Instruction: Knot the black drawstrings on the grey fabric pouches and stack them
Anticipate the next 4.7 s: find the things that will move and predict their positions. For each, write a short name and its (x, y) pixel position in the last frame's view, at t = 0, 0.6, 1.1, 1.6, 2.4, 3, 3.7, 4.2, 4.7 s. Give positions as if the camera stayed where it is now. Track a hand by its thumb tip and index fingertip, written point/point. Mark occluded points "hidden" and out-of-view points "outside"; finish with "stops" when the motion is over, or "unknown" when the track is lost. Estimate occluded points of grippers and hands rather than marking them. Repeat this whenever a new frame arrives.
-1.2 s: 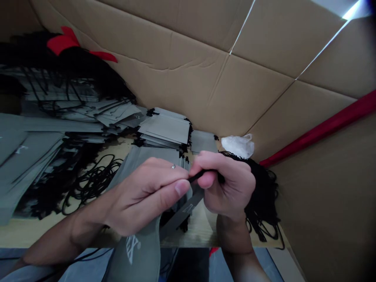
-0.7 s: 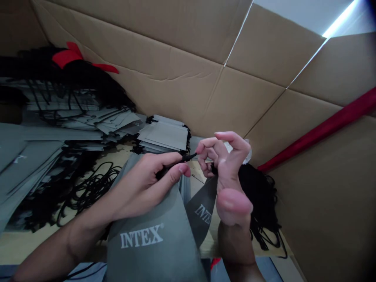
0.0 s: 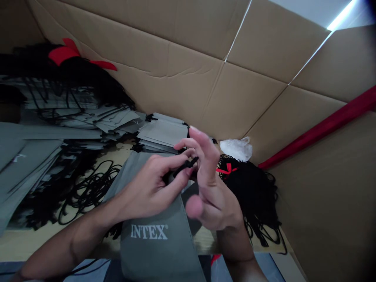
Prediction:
grey INTEX drawstring pouch: (157, 226) (152, 220) (150, 206) (150, 201) (148, 196) (152, 201) (96, 220) (170, 181) (170, 173)
grey INTEX drawstring pouch: (191, 196) (198, 187) (195, 179) (193, 189) (197, 195) (201, 203) (196, 210) (202, 196) (224, 198)
left hand: (190, 170)/(190, 184) (177, 151)/(169, 172) (175, 162)/(187, 161) (180, 162)/(188, 159) (181, 156)/(183, 152) (179, 163)/(179, 155) unknown
right hand: (185, 215)/(193, 127) (198, 160)/(198, 159) (202, 160)/(200, 167) (192, 175)/(192, 176) (193, 160)/(193, 163) (193, 163)/(195, 168) (175, 182)/(175, 176) (198, 159)/(199, 159) (216, 168)/(218, 167)

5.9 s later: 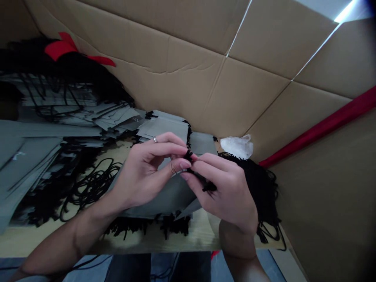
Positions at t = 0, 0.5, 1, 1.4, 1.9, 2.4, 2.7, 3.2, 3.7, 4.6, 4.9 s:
grey INTEX drawstring pouch: (167, 196) (171, 207) (179, 200) (171, 190) (181, 185) (176, 168) (175, 201) (171, 202) (174, 201) (169, 207) (170, 210)
grey INTEX drawstring pouch: (191, 206) (193, 202) (196, 208) (191, 207) (197, 211) (218, 194) (207, 218) (200, 204) (197, 199) (194, 203) (196, 205)
left hand: (196, 162)/(197, 159) (200, 176)/(199, 181) (193, 172)/(195, 186) (193, 179)/(190, 196) (186, 165)/(186, 183) (127, 107)/(132, 101) (191, 169)/(199, 165) (193, 167)/(195, 169) (190, 162)/(196, 164) (185, 174)/(190, 174) (184, 178)/(187, 181)
right hand: (187, 171)/(188, 180) (189, 166)/(188, 168) (182, 182)/(185, 165) (182, 179)/(193, 176) (199, 192)/(197, 155) (213, 156)/(220, 167) (189, 178)/(193, 184) (194, 163)/(199, 164) (196, 165)/(193, 162) (197, 169)/(192, 169) (197, 172)/(191, 175)

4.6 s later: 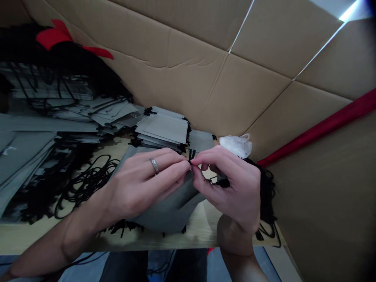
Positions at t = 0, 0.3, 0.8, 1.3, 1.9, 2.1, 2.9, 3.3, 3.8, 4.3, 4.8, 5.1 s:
grey INTEX drawstring pouch: (167, 206) (169, 209) (165, 208) (168, 208) (171, 196) (173, 195) (163, 213) (164, 216) (149, 222) (154, 220) (153, 223) (146, 224)
grey INTEX drawstring pouch: (194, 203) (196, 205) (193, 204) (194, 206) (201, 200) (205, 206) (197, 214) (194, 214) (195, 205) (200, 199) (199, 204) (198, 204)
left hand: (184, 172)/(190, 173) (183, 177)/(187, 180) (183, 169)/(185, 169) (184, 175)/(185, 177) (188, 160)/(192, 160) (186, 161)/(192, 160) (184, 166)/(189, 172) (186, 175)/(181, 190) (183, 171)/(174, 191) (186, 162)/(182, 182) (188, 175)/(175, 199) (182, 176)/(162, 201)
right hand: (197, 167)/(192, 168) (197, 171)/(191, 174) (194, 167)/(193, 165) (194, 172)/(192, 172) (199, 168)/(201, 159) (203, 162)/(205, 145) (180, 182)/(187, 161) (181, 188)/(190, 175) (183, 181)/(192, 165) (182, 174)/(192, 165) (191, 176)/(192, 184) (190, 177)/(193, 188)

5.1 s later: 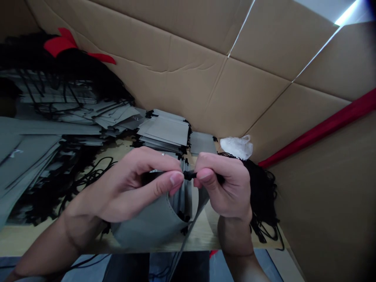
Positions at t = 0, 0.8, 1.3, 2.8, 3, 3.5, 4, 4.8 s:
grey INTEX drawstring pouch: (150, 223) (150, 234) (150, 223) (144, 251) (142, 249) (149, 255) (144, 251) (166, 247)
grey INTEX drawstring pouch: (200, 204) (190, 222) (198, 197) (193, 231) (190, 235) (192, 241) (201, 203) (196, 211)
left hand: (184, 176)/(165, 201) (191, 191)/(178, 216) (187, 170)/(170, 200) (194, 190)/(173, 217) (194, 181)/(181, 205) (197, 198)/(176, 221) (191, 173)/(178, 202) (205, 187)/(193, 205)
right hand: (192, 177)/(195, 189) (181, 203)/(187, 184) (185, 176)/(196, 171) (203, 197)/(194, 183) (177, 196)/(185, 173) (198, 200)/(196, 193) (201, 176)/(205, 170) (183, 180)/(197, 189)

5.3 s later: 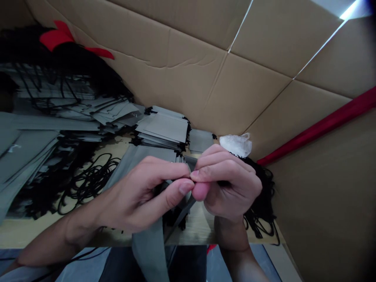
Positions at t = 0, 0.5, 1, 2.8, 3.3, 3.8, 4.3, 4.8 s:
grey INTEX drawstring pouch: (150, 243) (156, 233) (155, 232) (170, 238) (158, 230) (168, 201) (157, 201) (154, 206)
grey INTEX drawstring pouch: (185, 210) (194, 207) (195, 207) (195, 234) (201, 206) (210, 195) (198, 203) (193, 201)
left hand: (194, 186)/(180, 203) (196, 173)/(188, 182) (184, 166)/(187, 182) (192, 183)/(183, 193) (186, 154)/(176, 174) (186, 153)/(188, 163) (192, 169)/(194, 170) (188, 167)/(185, 178)
right hand: (178, 186)/(192, 183) (188, 174)/(205, 187) (183, 170)/(191, 186) (183, 172)/(197, 208) (222, 145)/(200, 172) (214, 151)/(200, 155) (187, 172)/(205, 155) (181, 176)/(197, 158)

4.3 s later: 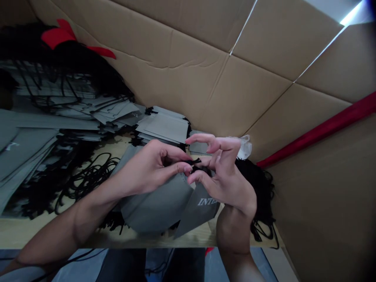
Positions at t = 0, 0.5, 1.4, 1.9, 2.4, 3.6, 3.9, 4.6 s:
grey INTEX drawstring pouch: (157, 202) (155, 207) (150, 200) (149, 200) (149, 200) (147, 203) stops
grey INTEX drawstring pouch: (199, 205) (194, 203) (192, 179) stops
left hand: (193, 170)/(195, 171) (189, 169)/(186, 179) (175, 152)/(172, 165) (173, 151)/(172, 163) (173, 151)/(173, 162) (175, 153)/(173, 165) (174, 153)/(174, 164) (174, 153)/(176, 163)
right hand: (188, 173)/(207, 157) (181, 178)/(199, 159) (191, 151)/(192, 157) (190, 151)/(190, 155) (192, 150)/(192, 156) (193, 147)/(193, 152) (192, 147)/(192, 152) (196, 145)/(196, 151)

